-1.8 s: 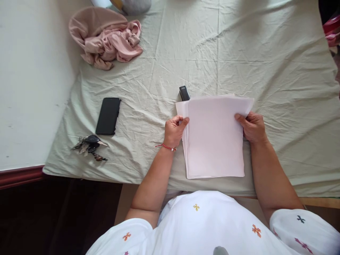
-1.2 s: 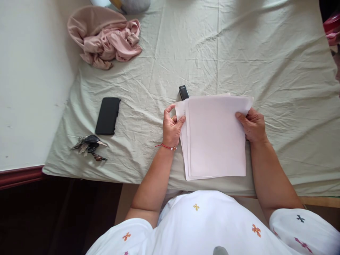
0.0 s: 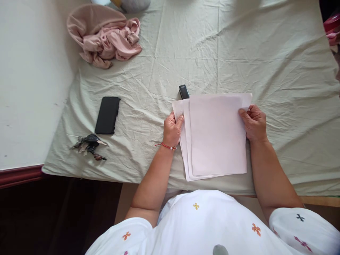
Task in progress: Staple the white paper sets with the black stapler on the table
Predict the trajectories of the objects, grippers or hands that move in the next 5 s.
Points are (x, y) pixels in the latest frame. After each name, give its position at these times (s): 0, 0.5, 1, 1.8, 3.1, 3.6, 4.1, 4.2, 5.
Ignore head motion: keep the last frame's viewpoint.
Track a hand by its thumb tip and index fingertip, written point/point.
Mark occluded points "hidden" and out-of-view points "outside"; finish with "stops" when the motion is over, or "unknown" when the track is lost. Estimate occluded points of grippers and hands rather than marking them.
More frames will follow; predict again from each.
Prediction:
stack of white paper sheets: (216, 135) (216, 137) (214, 134) (198, 107) (218, 125) (217, 101) (216, 118) (218, 113) (213, 111)
left hand: (187, 114)/(185, 111) (191, 116)/(190, 111) (187, 113)/(190, 111) (171, 109)/(169, 103) (174, 115)/(174, 109) (179, 117)/(172, 114) (178, 120)/(171, 121) (177, 119)/(170, 121) (188, 122)/(185, 120)
right hand: (239, 110)/(241, 109) (237, 112)/(239, 111) (237, 113)/(235, 107) (265, 112)/(236, 110) (236, 129)/(235, 121) (238, 127)/(244, 122) unknown

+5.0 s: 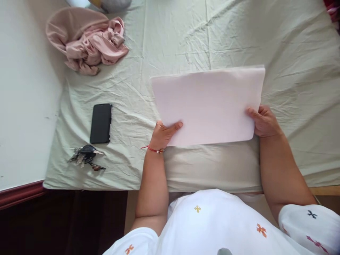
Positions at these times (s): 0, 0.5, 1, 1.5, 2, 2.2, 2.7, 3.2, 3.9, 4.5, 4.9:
stack of white paper sheets: (209, 108) (215, 137) (218, 151) (205, 137) (206, 142) (208, 143) (223, 143) (227, 141) (229, 138) (227, 136) (214, 126)
left hand: (183, 123)/(180, 120) (193, 140)/(190, 143) (195, 145)/(190, 147) (181, 117)/(180, 108) (179, 120)/(174, 104) (179, 116)/(176, 108) (180, 118)/(174, 109) (178, 121)/(188, 108) (178, 123)/(187, 106) (175, 114)/(174, 107) (191, 120)/(192, 122)

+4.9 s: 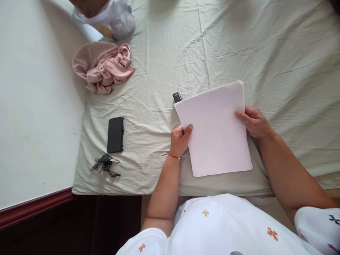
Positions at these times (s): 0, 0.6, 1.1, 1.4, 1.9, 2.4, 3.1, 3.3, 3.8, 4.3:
stack of white paper sheets: (215, 130) (213, 127) (215, 128) (215, 129) (214, 129) (213, 128) (215, 133) (212, 130) (210, 126) (187, 99)
left hand: (193, 125)/(194, 127) (184, 122)/(185, 118) (182, 120)/(182, 115) (184, 121)/(184, 115) (188, 123)/(185, 119) (181, 120)/(184, 117) (193, 127)/(194, 122) (189, 124)/(191, 120) (190, 125)/(190, 121) (165, 117)/(171, 111)
right hand: (235, 112)/(228, 110) (231, 117)/(228, 113) (232, 116)/(230, 115) (232, 116)/(231, 116) (231, 115)/(230, 109) (234, 112)/(232, 111) (232, 112)/(229, 104) (233, 112)/(227, 105) (230, 122)/(226, 122) (236, 134)/(231, 127)

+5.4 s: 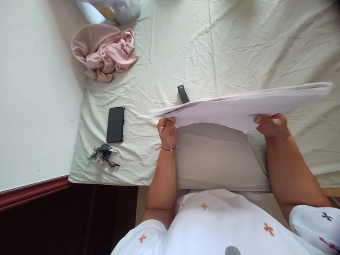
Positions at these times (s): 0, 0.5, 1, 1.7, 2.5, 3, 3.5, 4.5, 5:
stack of white paper sheets: (226, 111) (225, 104) (227, 116) (224, 95) (229, 136) (230, 139) (228, 146) (228, 140) (229, 140)
left hand: (174, 117)/(172, 122) (167, 117)/(172, 123) (178, 120)/(178, 119) (184, 118)/(181, 113) (190, 131)/(193, 130) (191, 134)/(194, 133) (194, 135)/(197, 135) (188, 121)/(188, 122) (178, 116)/(179, 117)
right hand: (251, 118)/(256, 103) (245, 118)/(252, 99) (243, 121)/(250, 114) (244, 113)/(250, 99) (275, 100)/(244, 112) (251, 119)/(241, 121) (244, 129)/(239, 130) (243, 119)/(238, 122) (239, 118)/(243, 121)

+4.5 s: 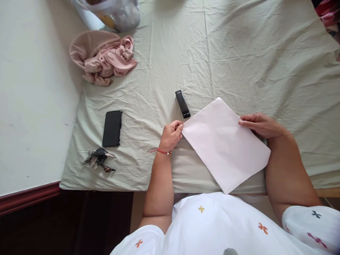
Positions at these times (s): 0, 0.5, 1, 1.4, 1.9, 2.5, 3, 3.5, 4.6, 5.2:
stack of white paper sheets: (224, 144) (225, 144) (225, 142) (228, 138) (228, 136) (228, 136) (228, 140) (221, 122) stops
black stapler: (183, 104) (183, 104) (183, 104) (181, 101) (182, 102) (181, 102) (182, 102) (174, 95) stops
left hand: (186, 125)/(185, 126) (176, 120)/(177, 121) (172, 107)/(173, 104) (175, 108)/(178, 101) (180, 106)/(181, 102) (185, 109)/(177, 104) (185, 106)/(178, 111) (166, 102)/(181, 111) (187, 110)/(186, 109) (190, 112)/(188, 109)
right hand: (238, 124)/(234, 126) (235, 123)/(238, 125) (236, 122)/(238, 123) (236, 120)/(238, 120) (237, 119)/(238, 119) (237, 119)/(239, 119) (237, 121)/(239, 122) (242, 114)/(243, 114) (237, 116)/(236, 108) (237, 115)/(235, 108)

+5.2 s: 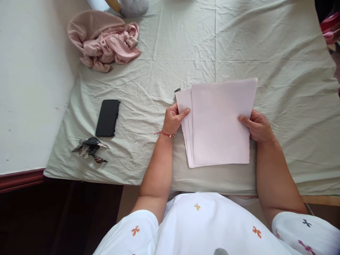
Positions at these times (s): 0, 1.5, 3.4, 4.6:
stack of white paper sheets: (219, 123) (216, 126) (210, 111) (227, 87)
left hand: (192, 109)/(189, 106) (191, 107)/(189, 107) (186, 106)/(184, 102) (180, 106)/(175, 106)
right hand: (238, 118)/(236, 110) (237, 119)/(237, 111) (247, 112)/(239, 103) (255, 116)/(261, 115)

